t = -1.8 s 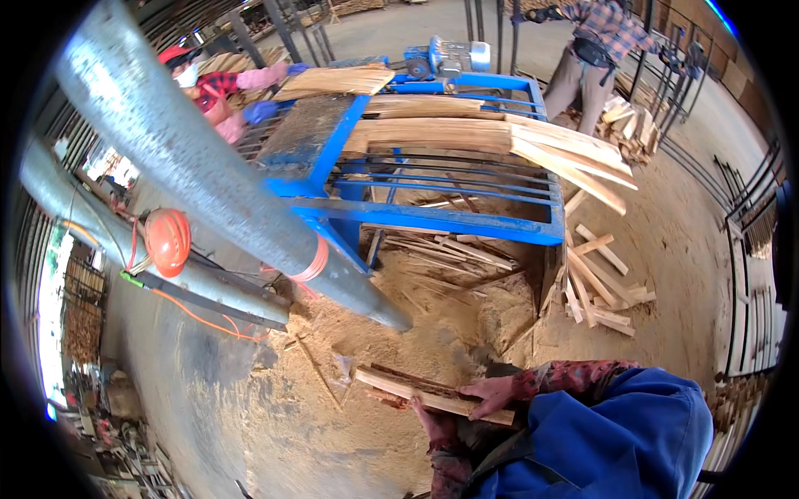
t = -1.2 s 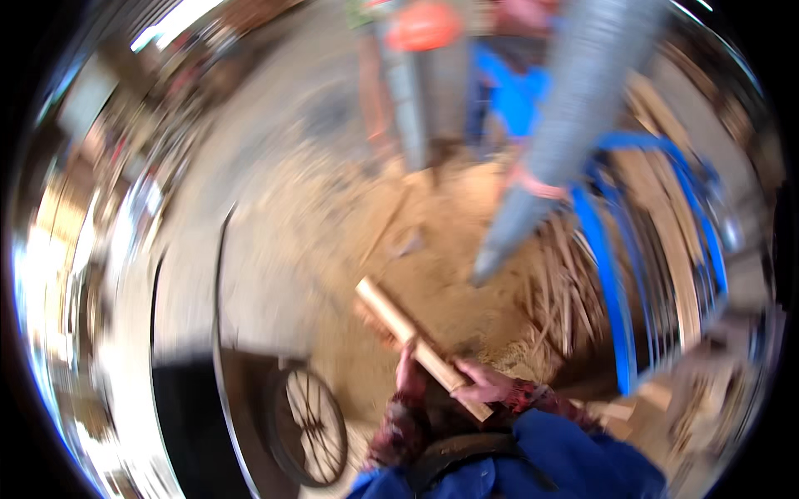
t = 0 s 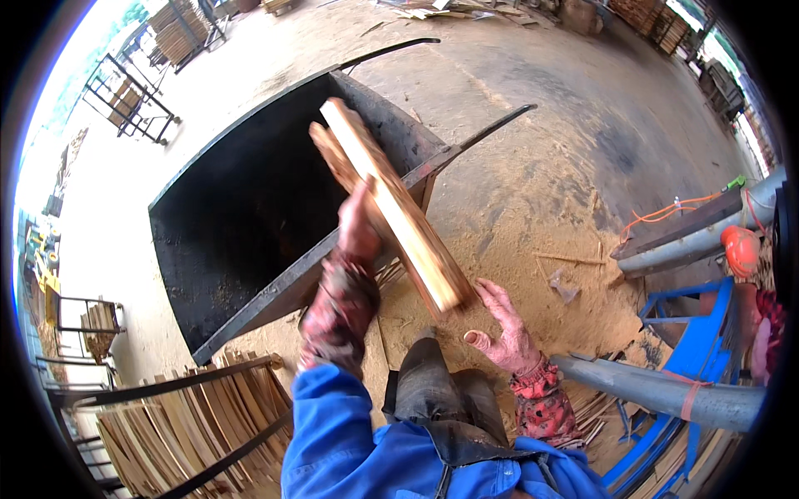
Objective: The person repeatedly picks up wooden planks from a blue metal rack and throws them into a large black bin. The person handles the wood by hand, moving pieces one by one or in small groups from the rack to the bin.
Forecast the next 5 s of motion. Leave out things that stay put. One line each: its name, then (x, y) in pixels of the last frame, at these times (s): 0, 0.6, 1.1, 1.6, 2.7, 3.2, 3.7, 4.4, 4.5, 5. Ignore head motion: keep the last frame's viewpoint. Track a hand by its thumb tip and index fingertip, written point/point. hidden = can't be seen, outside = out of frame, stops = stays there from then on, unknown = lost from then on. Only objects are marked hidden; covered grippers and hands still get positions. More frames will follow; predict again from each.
bundle of wood offcuts: (390, 206) (391, 164) hidden hidden hidden hidden hidden hidden hidden hidden
left hand: (365, 180)/(381, 179) (438, 273)/(440, 282) (536, 355)/(530, 357) (564, 379)/(561, 379) (595, 421)/(590, 421) (600, 448)/(595, 448) (647, 416)/(632, 421) (659, 413)/(643, 407) stops
right hand: (465, 339)/(479, 288) (489, 355)/(495, 344) (547, 386)/(550, 380) (572, 425)/(572, 423) (590, 452)/(590, 451) (593, 473)/(593, 471) (620, 478)/(618, 477) outside outside outside

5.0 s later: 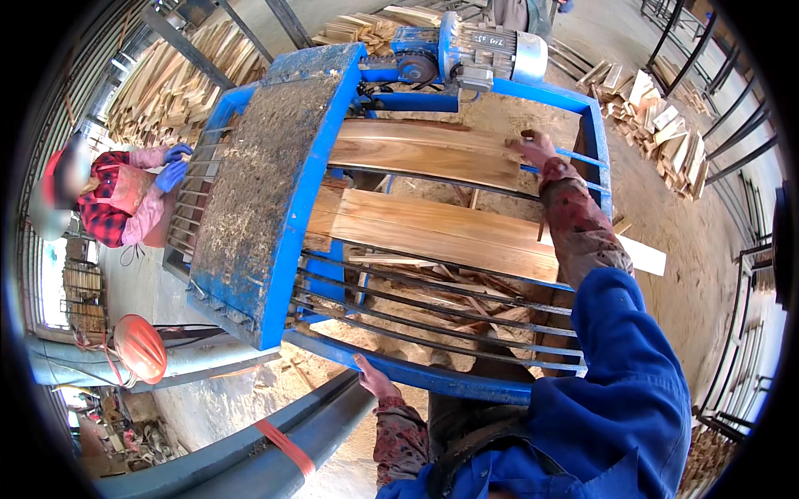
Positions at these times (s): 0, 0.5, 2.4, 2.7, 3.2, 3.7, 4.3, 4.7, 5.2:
pale plank with dark bark edge: (422, 132) (468, 117) (433, 371) (438, 368) (436, 371) (434, 373) (431, 376) (429, 369) (424, 366)
brown bark-covered wood strip: hidden (363, 259) (363, 259) (417, 261) (452, 269) (443, 356) (439, 356) (442, 352) (438, 349)
tan wood edging strip: hidden hidden (416, 193) (416, 193) (416, 193) (416, 193) (416, 193) (403, 182) (400, 182)
left hand: (354, 356)/(370, 356) (355, 356)/(369, 356) (424, 365)/(414, 352) (427, 363)/(416, 350) (420, 362)/(422, 352) (391, 369)/(412, 347) (410, 365)/(413, 352) (411, 362)/(411, 351) (410, 357)/(409, 346)
right hand: (510, 144)/(518, 138) (575, 92)/(563, 89) (513, 289)/(524, 272) (497, 286)/(503, 284) (596, 298)/(585, 293) (548, 378)/(543, 380) (531, 245)/(532, 238) (480, 195)/(490, 188) (494, 197)/(501, 187)

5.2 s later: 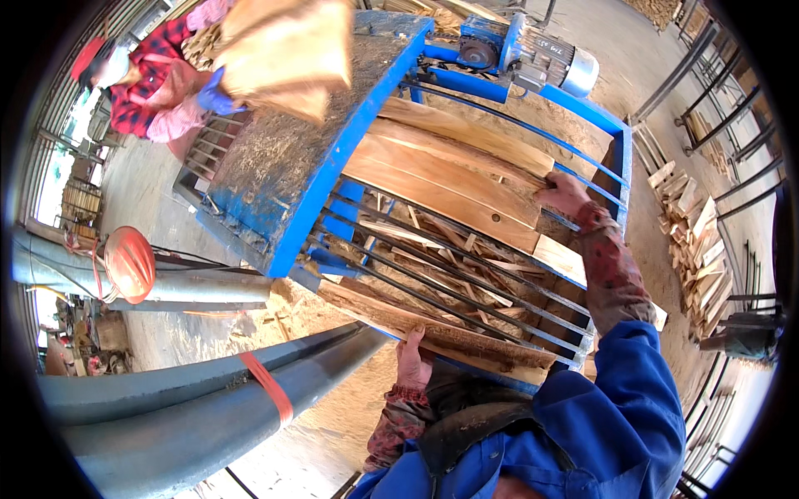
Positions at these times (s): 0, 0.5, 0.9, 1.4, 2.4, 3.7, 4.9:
pale plank with dark bark edge: (431, 341) (426, 335) (428, 333) (415, 339) (432, 411) hidden hidden
brown bark-covered wood strip: (437, 329) (437, 325) (439, 318) (421, 326) (434, 398) hidden hidden
tan wood edging strip: (458, 153) (509, 202) (437, 271) (413, 316) (422, 413) hidden hidden
left hand: (420, 329)/(419, 318) (420, 323)/(419, 313) (417, 316)/(424, 308) (417, 329)/(430, 319) (444, 404)/(452, 389) outside (402, 432)/(408, 432)
right hand: (537, 195)/(545, 188) (593, 279)/(606, 272) (543, 352)/(547, 342) (521, 396)/(522, 373) (536, 438)/(525, 403) outside (442, 428)/(440, 420)

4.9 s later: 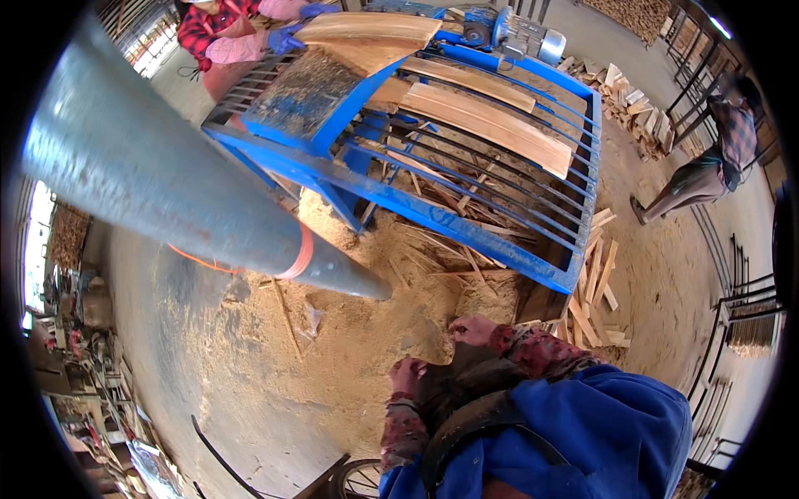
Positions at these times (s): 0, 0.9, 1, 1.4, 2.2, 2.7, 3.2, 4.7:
reddish-brown wood slab: hidden (452, 123) (452, 123) (452, 123) (463, 118) (463, 195) (441, 248) (439, 239)
pale tapered wood strip: hidden (454, 105) (454, 105) (454, 105) (454, 105) (454, 105) (454, 105) (434, 222)
left hand: (408, 356)/(414, 359) (401, 296)/(404, 297) (394, 292)/(396, 293) (417, 288)/(419, 290) (440, 241)/(443, 244) (431, 198)/(455, 198) (454, 215)/(456, 212) (461, 224)/(467, 226)
right hand: (453, 336)/(450, 330) (475, 276)/(475, 273) (485, 260)/(483, 255) (529, 180)/(534, 173) (536, 123)/(530, 129) (555, 221)/(542, 225) (586, 192)/(588, 191) (515, 246)/(515, 236)

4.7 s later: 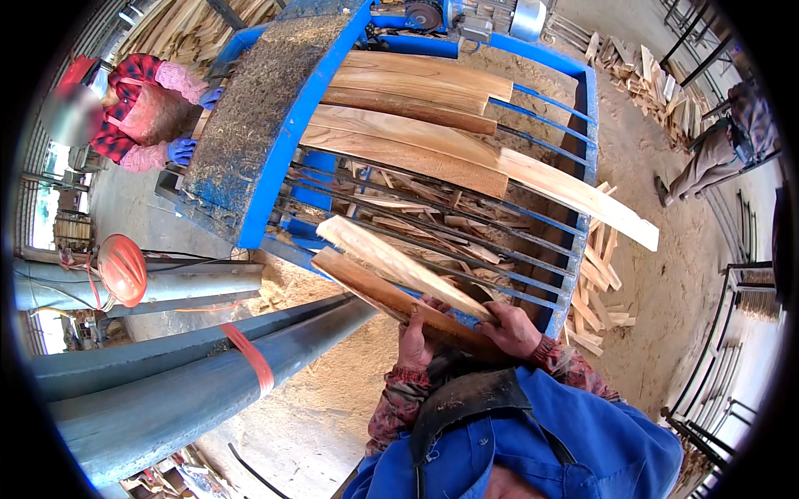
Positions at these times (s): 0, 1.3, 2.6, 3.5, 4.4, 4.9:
reddish-brown wood slab: (402, 306) (412, 301) (390, 284) (397, 304) (387, 383) (351, 442)
pale tapered wood strip: (402, 266) (403, 307) (401, 291) (415, 302) (407, 354) (368, 402)
left hand: (418, 305)/(429, 296) (424, 311)/(421, 296) (426, 313)/(425, 303) (434, 348)/(433, 332) (406, 388)/(412, 382) (365, 452)/(369, 446)
right hand: (480, 326)/(483, 309) (511, 255)/(514, 238) (454, 349)/(458, 315) (464, 392)/(467, 353) (459, 412)/(428, 383) (403, 448)/(371, 441)

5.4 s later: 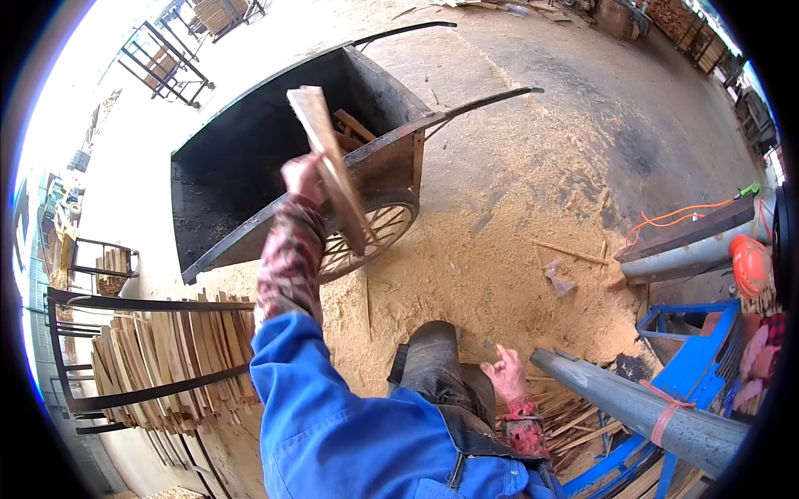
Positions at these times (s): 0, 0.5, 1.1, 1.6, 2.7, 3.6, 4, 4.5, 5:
left hand: (317, 154)/(317, 160) (390, 297)/(386, 299) (493, 323)/(489, 322) (518, 389)/(516, 386) (595, 441)/(587, 442) (637, 439)/(620, 422) stops
right hand: (481, 366)/(497, 347) (484, 386)/(494, 378) (506, 417)/(514, 416) (530, 488)/(533, 489) outside outside outside outside outside

